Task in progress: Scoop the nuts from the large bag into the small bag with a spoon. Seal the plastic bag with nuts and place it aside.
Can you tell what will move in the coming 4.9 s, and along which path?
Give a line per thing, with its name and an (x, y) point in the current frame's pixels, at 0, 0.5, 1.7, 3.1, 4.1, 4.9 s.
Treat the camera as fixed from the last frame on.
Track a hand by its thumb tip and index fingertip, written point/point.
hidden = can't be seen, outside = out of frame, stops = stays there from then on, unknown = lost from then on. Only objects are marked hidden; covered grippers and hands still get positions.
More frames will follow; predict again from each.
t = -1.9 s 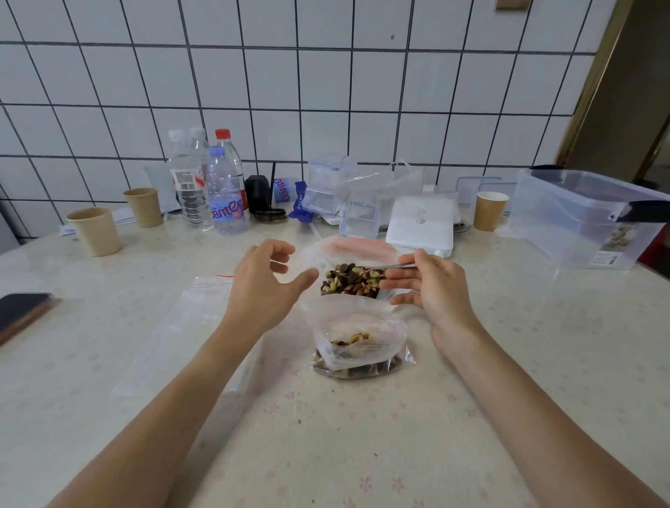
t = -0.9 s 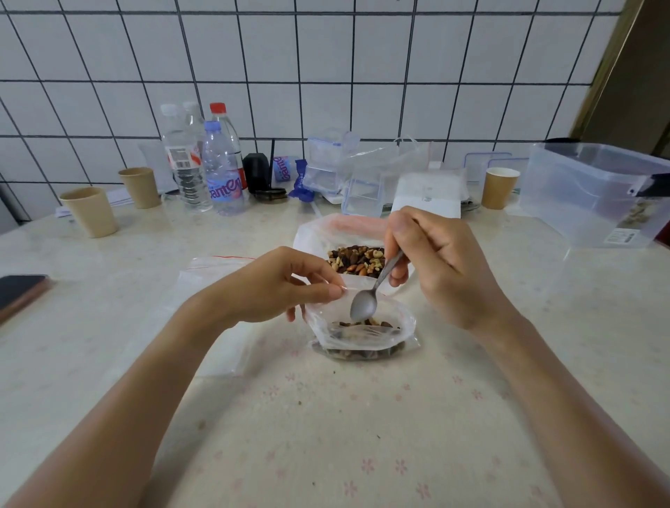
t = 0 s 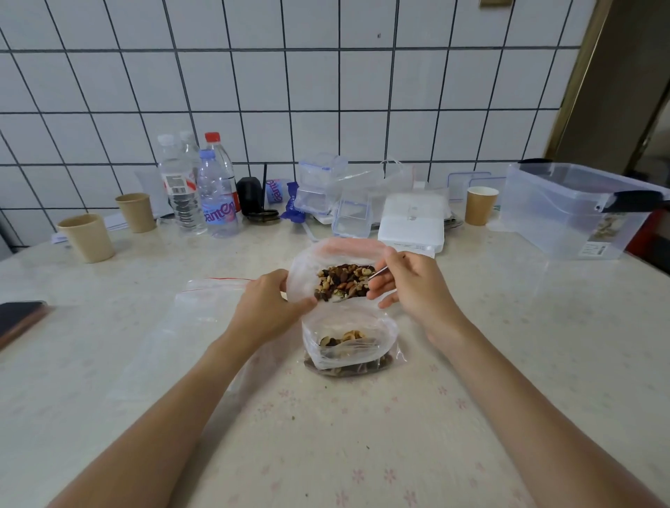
metal spoon: (376, 274) (362, 284) (366, 274) (384, 265) (375, 293) hidden
small clear zip bag: (352, 340) (352, 340) (352, 340) (349, 342) (350, 332) (348, 318)
left hand: (316, 296)/(301, 287) (314, 306)/(307, 284) (299, 270)/(286, 260) (327, 303)/(332, 308) (329, 314)/(335, 322) (326, 285)/(323, 316)
right hand: (388, 249)/(377, 271) (380, 263)/(369, 281) (399, 258)/(381, 269) (423, 235)/(409, 252) (375, 333)/(384, 332) (372, 287)/(367, 307)

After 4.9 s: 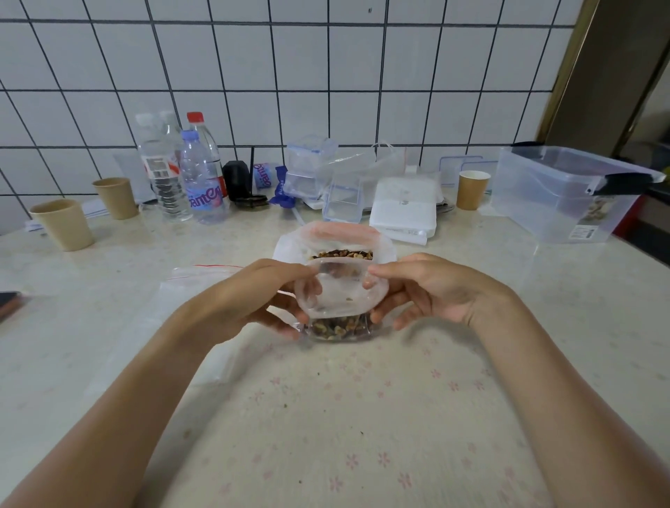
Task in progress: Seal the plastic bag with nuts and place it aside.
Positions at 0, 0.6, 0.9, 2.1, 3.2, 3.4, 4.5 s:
small clear zip bag: (340, 304) (337, 295) (338, 297) (341, 281) (335, 266) (332, 255) (343, 273)
left hand: (317, 270)/(314, 302) (298, 276)/(291, 274) (311, 271)/(297, 283) (305, 239)/(319, 246) (308, 232)/(322, 234) (299, 220)/(310, 218) (293, 221)/(294, 218)
right hand: (365, 272)/(359, 292) (383, 272)/(388, 262) (368, 266)/(380, 276) (375, 236)/(369, 255) (369, 230)/(359, 242) (372, 229)/(365, 232) (373, 230)/(384, 229)

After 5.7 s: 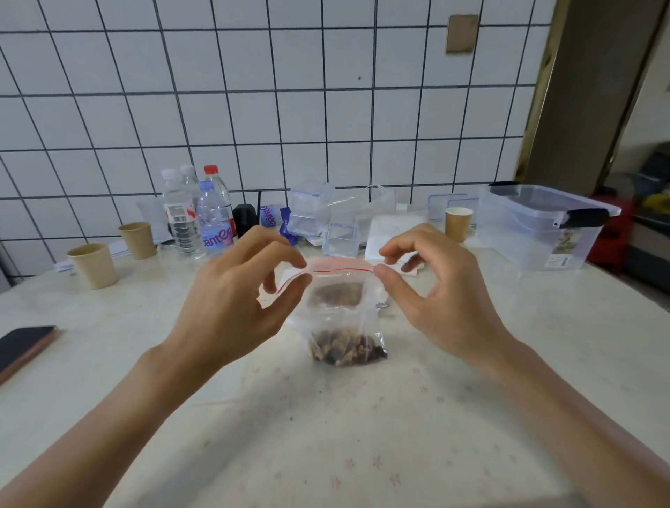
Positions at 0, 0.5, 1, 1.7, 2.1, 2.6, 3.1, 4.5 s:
small clear zip bag: (341, 317) (342, 328) (336, 318) (338, 346) (342, 354) (345, 350) (335, 340) (334, 334)
left hand: (308, 275)/(299, 266) (307, 312)/(311, 288) (313, 276)/(288, 275) (299, 276)/(270, 270) (296, 300)/(279, 278) (298, 289)/(287, 278) (296, 279)/(294, 254) (322, 354)/(322, 350)
right hand: (376, 264)/(384, 256) (393, 312)/(359, 293) (356, 269)/(374, 276) (347, 276)/(375, 266) (361, 290)/(379, 279) (376, 296)/(399, 286) (365, 268)/(372, 263) (355, 345)/(357, 330)

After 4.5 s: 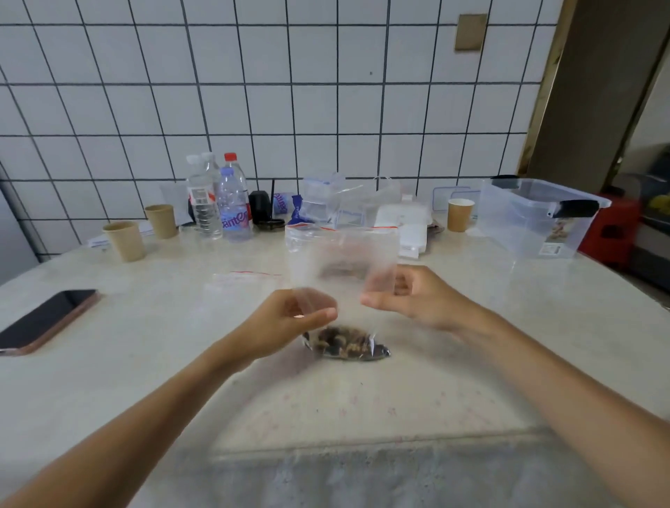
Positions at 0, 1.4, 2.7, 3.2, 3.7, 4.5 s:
small clear zip bag: (343, 295) (439, 246) stops
small clear zip bag: (225, 314) (225, 314) (243, 312) (297, 274) (344, 286) (340, 293)
left hand: (333, 312)/(332, 311) (367, 324)/(373, 323) (230, 292)/(228, 296) (287, 242)/(283, 242) (320, 245)/(307, 235) (340, 269)/(323, 256)
right hand: (361, 303)/(363, 292) (454, 236)/(447, 250) (340, 323)/(341, 326) (341, 288)/(341, 289) (359, 265)/(347, 257) (339, 267)/(340, 258)

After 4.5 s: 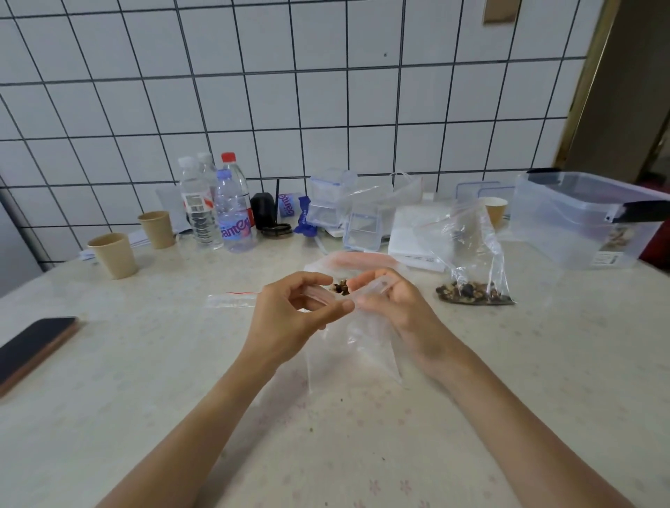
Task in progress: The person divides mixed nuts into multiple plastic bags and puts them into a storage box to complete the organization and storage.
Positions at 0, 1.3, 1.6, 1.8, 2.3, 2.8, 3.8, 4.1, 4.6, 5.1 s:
small clear zip bag: (354, 337) (350, 313) (360, 295) (358, 287) (356, 287) (366, 275) (353, 284) stops
left hand: (354, 304)/(333, 283) (317, 270)/(322, 270) (336, 279)/(340, 283) (324, 278)/(329, 281) (329, 276)/(318, 281) (335, 275)/(329, 276) (330, 275)/(345, 273) (328, 286)/(322, 298) (331, 287)/(319, 285) (326, 276)/(342, 272)
right hand: (353, 301)/(353, 286) (382, 277)/(374, 280) (388, 269)/(365, 262) (393, 269)/(357, 261) (386, 282)/(385, 287) (401, 274)/(394, 261) (383, 274)/(358, 264) (366, 286)/(380, 296) (388, 289)/(386, 277) (386, 274)/(367, 271)

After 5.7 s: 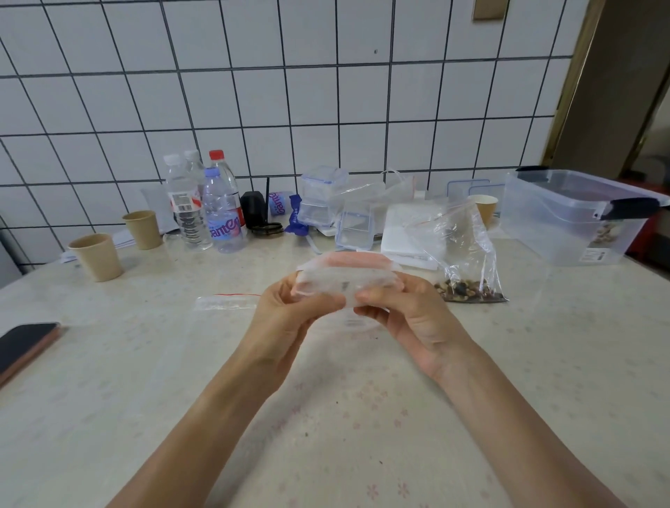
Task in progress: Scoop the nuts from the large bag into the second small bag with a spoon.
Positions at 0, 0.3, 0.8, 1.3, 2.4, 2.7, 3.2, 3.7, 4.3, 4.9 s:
metal spoon: hidden hidden hidden hidden (373, 308) (373, 308) (375, 291) (387, 279) (380, 282) (395, 286)
small clear zip bag: (347, 285) (343, 295) (364, 318) (344, 331) (350, 352) stops
left hand: (344, 302)/(342, 285) (324, 293)/(316, 300) (326, 316)/(351, 326) (364, 352)/(343, 309) (302, 278)/(290, 298) (307, 278)/(281, 276) (319, 275)/(317, 281) (320, 266)/(326, 262) (327, 268)/(340, 264) (333, 269)/(324, 258)
right hand: (355, 295)/(351, 280) (368, 289)/(356, 295) (398, 299)/(393, 293) (368, 327)/(348, 324) (408, 278)/(419, 288) (381, 295)/(394, 301) (392, 286)/(383, 284) (397, 262)/(393, 276) (404, 276)/(385, 281) (403, 284)/(387, 282)

